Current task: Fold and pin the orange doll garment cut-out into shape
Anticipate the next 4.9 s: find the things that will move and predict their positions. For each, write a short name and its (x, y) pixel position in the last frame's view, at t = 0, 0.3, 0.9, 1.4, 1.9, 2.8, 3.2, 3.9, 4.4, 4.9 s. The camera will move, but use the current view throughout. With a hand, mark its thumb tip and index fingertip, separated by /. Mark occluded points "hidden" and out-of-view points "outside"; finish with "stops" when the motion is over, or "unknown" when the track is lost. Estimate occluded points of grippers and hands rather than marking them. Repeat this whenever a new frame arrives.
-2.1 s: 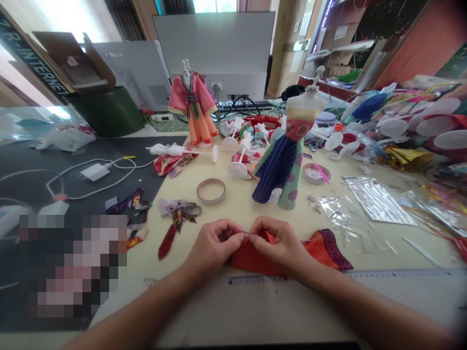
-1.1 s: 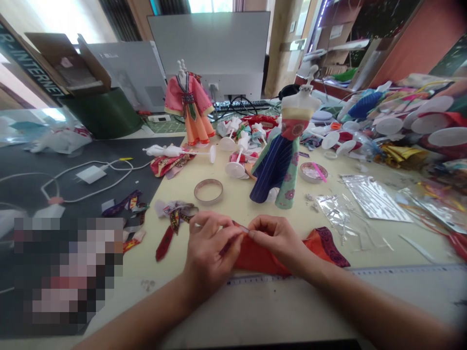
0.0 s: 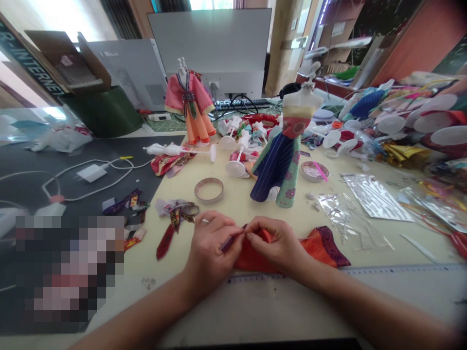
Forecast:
left hand: (241, 232)/(245, 235) (238, 231)/(242, 236) (234, 225)/(243, 223) (238, 234)/(241, 241) (239, 236)/(242, 243) (248, 233)/(244, 227) (244, 229)/(241, 233) (245, 235)/(241, 241) (245, 240)/(241, 247) (248, 239)/(243, 242)

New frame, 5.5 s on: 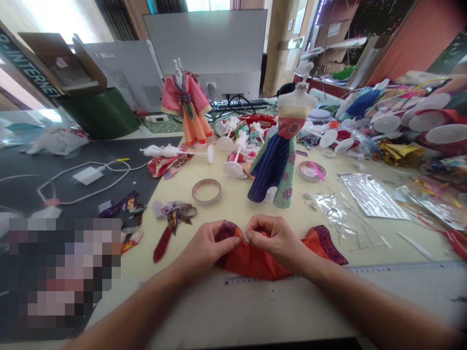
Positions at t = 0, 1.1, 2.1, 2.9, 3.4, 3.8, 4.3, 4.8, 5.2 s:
orange doll garment with purple cuffs: (266, 262) (264, 260) (277, 250) (268, 255) (263, 255) (265, 256) (266, 255) (264, 255) (262, 254)
left hand: (245, 237)/(241, 242) (244, 236)/(241, 238) (240, 231)/(241, 234) (225, 253)/(223, 228) (214, 247)/(210, 222) (214, 245)/(213, 221) (211, 238)/(215, 215) stops
right hand: (248, 235)/(250, 243) (253, 225)/(253, 232) (316, 163)/(316, 169) (281, 241)/(275, 243) (275, 234)/(273, 240) (285, 244)/(281, 248) (280, 245)/(270, 235) (281, 246)/(270, 235) (277, 247)/(266, 237)

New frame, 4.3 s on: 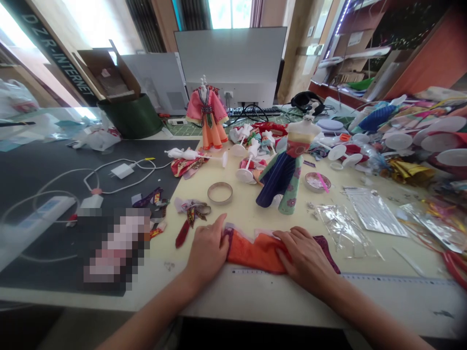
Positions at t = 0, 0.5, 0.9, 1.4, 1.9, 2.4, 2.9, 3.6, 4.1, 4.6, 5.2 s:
orange doll garment with purple cuffs: (269, 253) (267, 252) (265, 251) (267, 249) (267, 249) (267, 250) (267, 250) (265, 261) stops
left hand: (223, 233)/(227, 215) (223, 233)/(226, 215) (223, 233)/(226, 215) (224, 232)/(227, 215) (224, 233)/(228, 218) (225, 234)/(229, 220) (226, 235)/(229, 233) (237, 248)/(235, 236) stops
right hand: (281, 246)/(273, 236) (282, 246)/(273, 236) (278, 247)/(270, 237) (257, 267)/(250, 266) (256, 266)/(253, 270) (254, 271)/(247, 269) (254, 273)/(247, 273) (252, 233)/(254, 236) (252, 231)/(252, 235) (249, 230)/(247, 234) (250, 229)/(247, 234)

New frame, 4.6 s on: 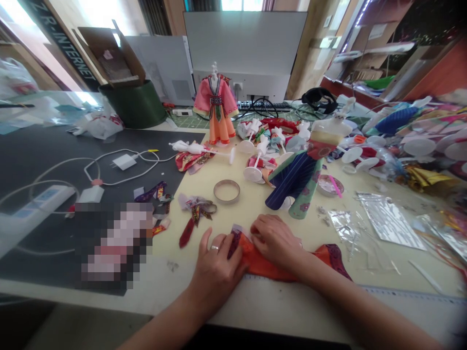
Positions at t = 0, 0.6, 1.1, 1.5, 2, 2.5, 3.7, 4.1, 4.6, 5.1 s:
right hand: (257, 233)/(255, 237) (258, 232)/(256, 237) (258, 232)/(256, 237) (258, 233)/(256, 237) (255, 231)/(256, 238) (253, 232)/(255, 238) (245, 232)/(243, 231) (245, 232)/(241, 232) (248, 234)/(238, 231) (248, 236)/(235, 232)

